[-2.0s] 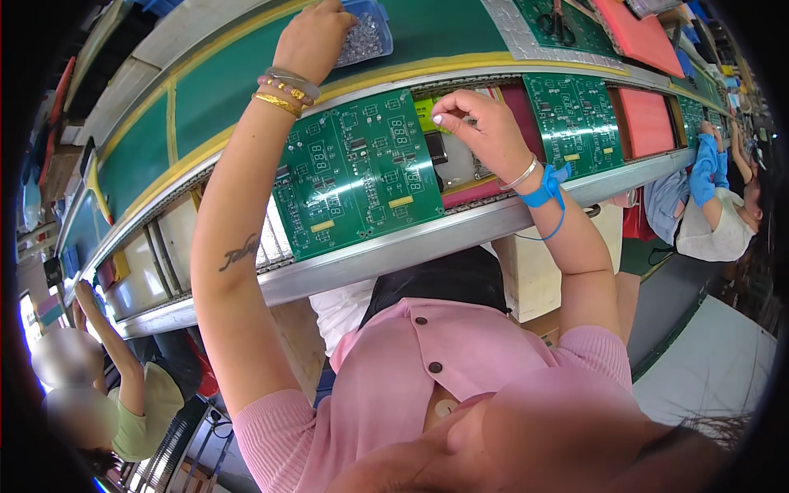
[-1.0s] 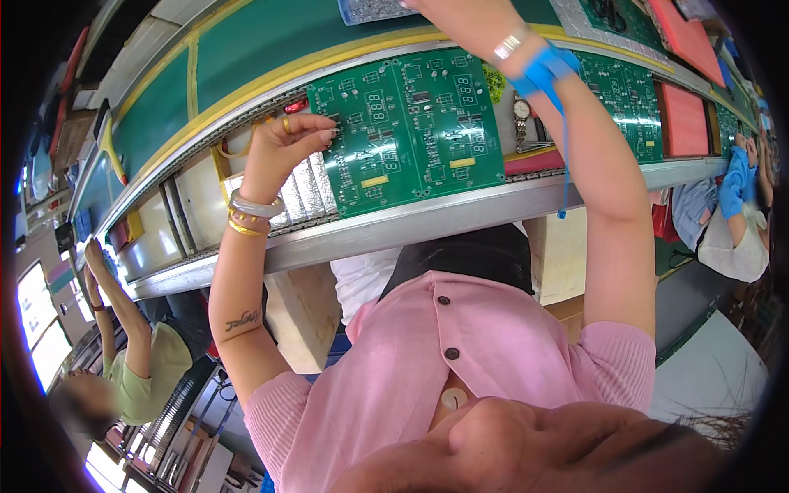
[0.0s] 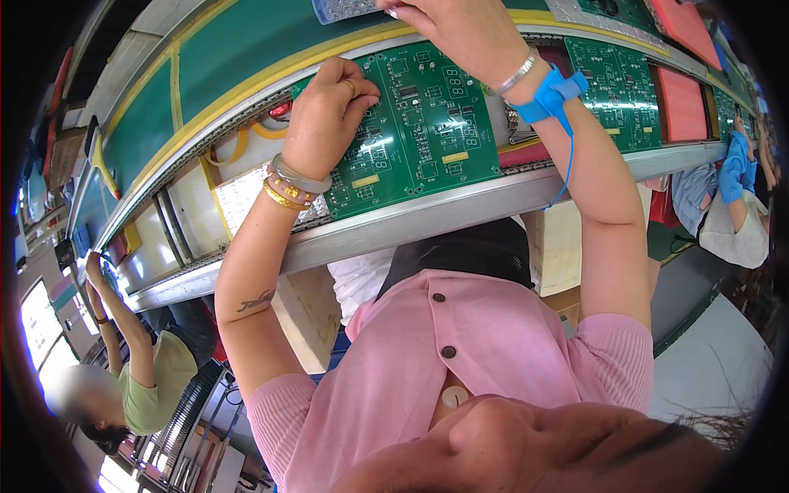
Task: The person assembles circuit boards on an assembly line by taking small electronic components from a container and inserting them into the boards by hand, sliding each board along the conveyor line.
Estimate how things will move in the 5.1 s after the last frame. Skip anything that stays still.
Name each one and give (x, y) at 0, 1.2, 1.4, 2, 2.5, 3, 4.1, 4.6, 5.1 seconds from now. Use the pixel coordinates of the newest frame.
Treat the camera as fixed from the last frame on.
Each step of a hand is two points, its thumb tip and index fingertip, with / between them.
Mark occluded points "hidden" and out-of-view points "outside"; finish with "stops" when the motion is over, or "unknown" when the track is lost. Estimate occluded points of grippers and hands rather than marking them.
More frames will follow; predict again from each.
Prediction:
left hand: (375, 102)/(374, 93) outside (364, 46)/(368, 32) (362, 121)/(368, 106) (379, 119)/(371, 108) (383, 119)/(373, 110) outside (349, 116)/(353, 102) (344, 125)/(342, 114)
right hand: (404, 14)/(399, 3) (485, 101)/(486, 92) (485, 100)/(485, 92) (432, 26)/(428, 18) outside (393, 25)/(394, 16) (442, 105)/(437, 96) outside outside

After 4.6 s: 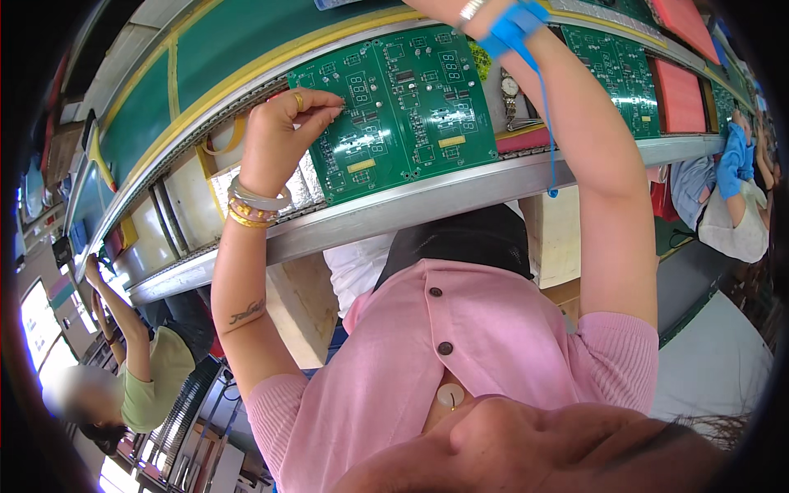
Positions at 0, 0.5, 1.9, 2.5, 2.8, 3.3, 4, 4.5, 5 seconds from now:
left hand: (335, 112)/(339, 99) (331, 122)/(328, 112) outside (325, 120)/(324, 109) (321, 125)/(317, 115) (322, 122)/(317, 118) outside outside (325, 110)/(333, 94)
right hand: outside outside outside (424, 87)/(420, 78) (422, 79)/(414, 69) (423, 72)/(416, 64) (439, 85)/(440, 79) (433, 90)/(435, 83) (434, 90)/(435, 84)

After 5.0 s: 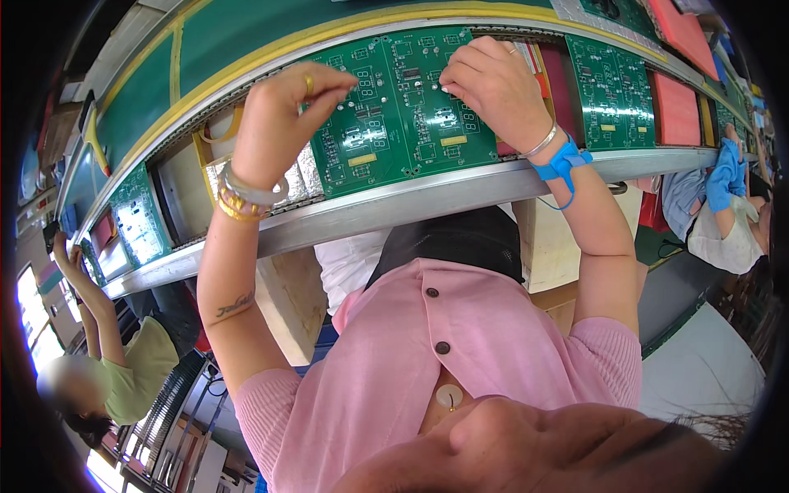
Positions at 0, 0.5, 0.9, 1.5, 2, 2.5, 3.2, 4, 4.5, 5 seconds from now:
left hand: (340, 92)/(351, 77) (354, 144)/(355, 133) (363, 144)/(359, 136) (356, 141)/(353, 134) (357, 120)/(350, 110) outside (339, 138)/(346, 126) (343, 145)/(341, 137) (343, 146)/(342, 136) (373, 6)/(369, 5)
right hand: (451, 86)/(453, 80) outside outside (416, 10)/(419, 4) (455, 123)/(454, 116) (453, 124)/(452, 115) outside outside outside (470, 108)/(468, 95)

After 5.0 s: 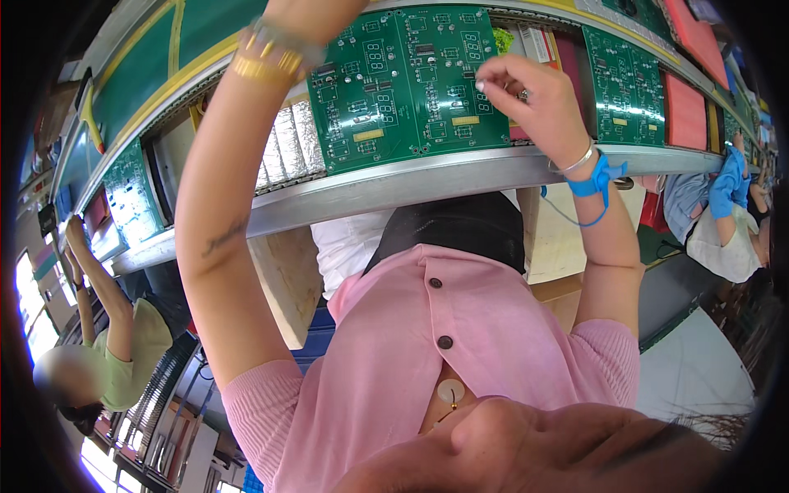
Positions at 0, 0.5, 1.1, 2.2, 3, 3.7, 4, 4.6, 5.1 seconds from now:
green circuit board panel: (411, 84) (411, 84) (411, 84) (411, 84) (411, 84) (411, 84) (411, 84) (403, 83) (622, 86)
left hand: outside outside outside (349, 172)/(350, 160) (367, 162)/(357, 156) (313, 120)/(295, 121) (316, 125)/(301, 126) (323, 118)/(302, 124) (360, 107)/(341, 70)
right hand: (478, 91)/(476, 78) (472, 101)/(473, 93) (463, 105)/(469, 99) outside outside (481, 145)/(479, 136) (479, 143)/(477, 134) (477, 153)/(467, 143) (392, 177)/(379, 144)

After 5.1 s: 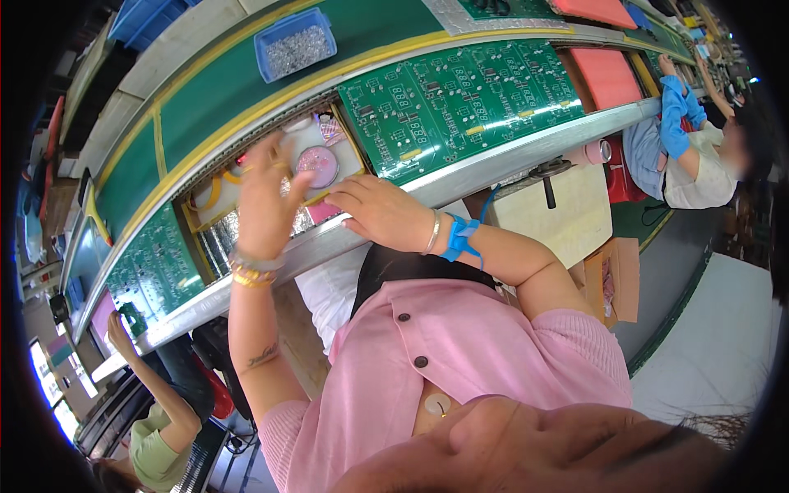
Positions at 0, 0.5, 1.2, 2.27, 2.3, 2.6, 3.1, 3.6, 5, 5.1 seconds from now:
green circuit board panel: (160, 261) (238, 206) (333, 149) (341, 151) stops
green circuit board panel: (126, 302) (162, 257) (214, 208) stops
left hand: (310, 173)/(291, 148) (170, 272)/(150, 278) (237, 244)/(208, 231) (295, 54)/(294, 53) (294, 53)/(292, 52) (296, 81)/(293, 75) (303, 144)/(305, 133) (302, 142)/(304, 133) (317, 137)/(312, 132) (323, 135)/(318, 130)
right hand: (349, 225)/(332, 200) (458, 151)/(451, 131) (301, 48)/(308, 47) (402, 104)/(405, 100) (405, 105)/(408, 101) (404, 106)/(409, 101) (402, 103)/(405, 98) (399, 103)/(406, 98) (282, 53)/(286, 55) (291, 47)/(294, 48)

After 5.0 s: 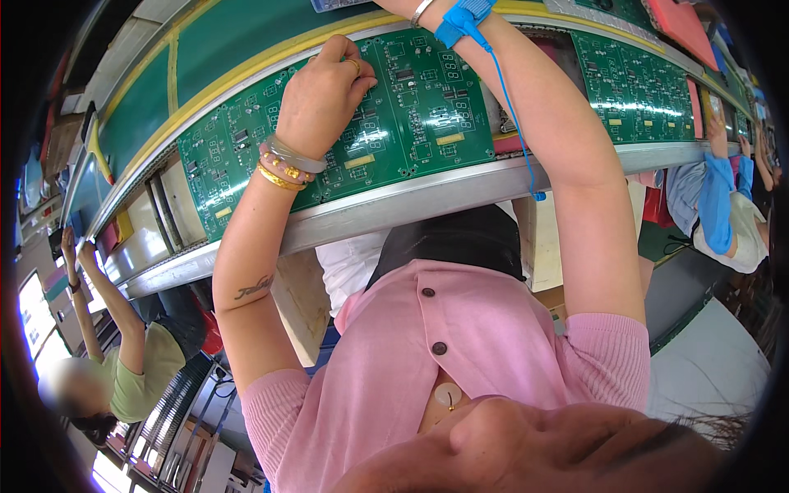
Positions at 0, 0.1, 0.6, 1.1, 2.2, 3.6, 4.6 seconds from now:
left hand: (370, 82)/(365, 74) (380, 81)/(374, 75) outside outside (367, 97)/(367, 87) (375, 69)/(381, 55) (348, 2)/outside
right hand: outside outside (488, 71)/(481, 62) (485, 82)/(487, 77) outside (445, 70)/(447, 63) (444, 85)/(450, 80)

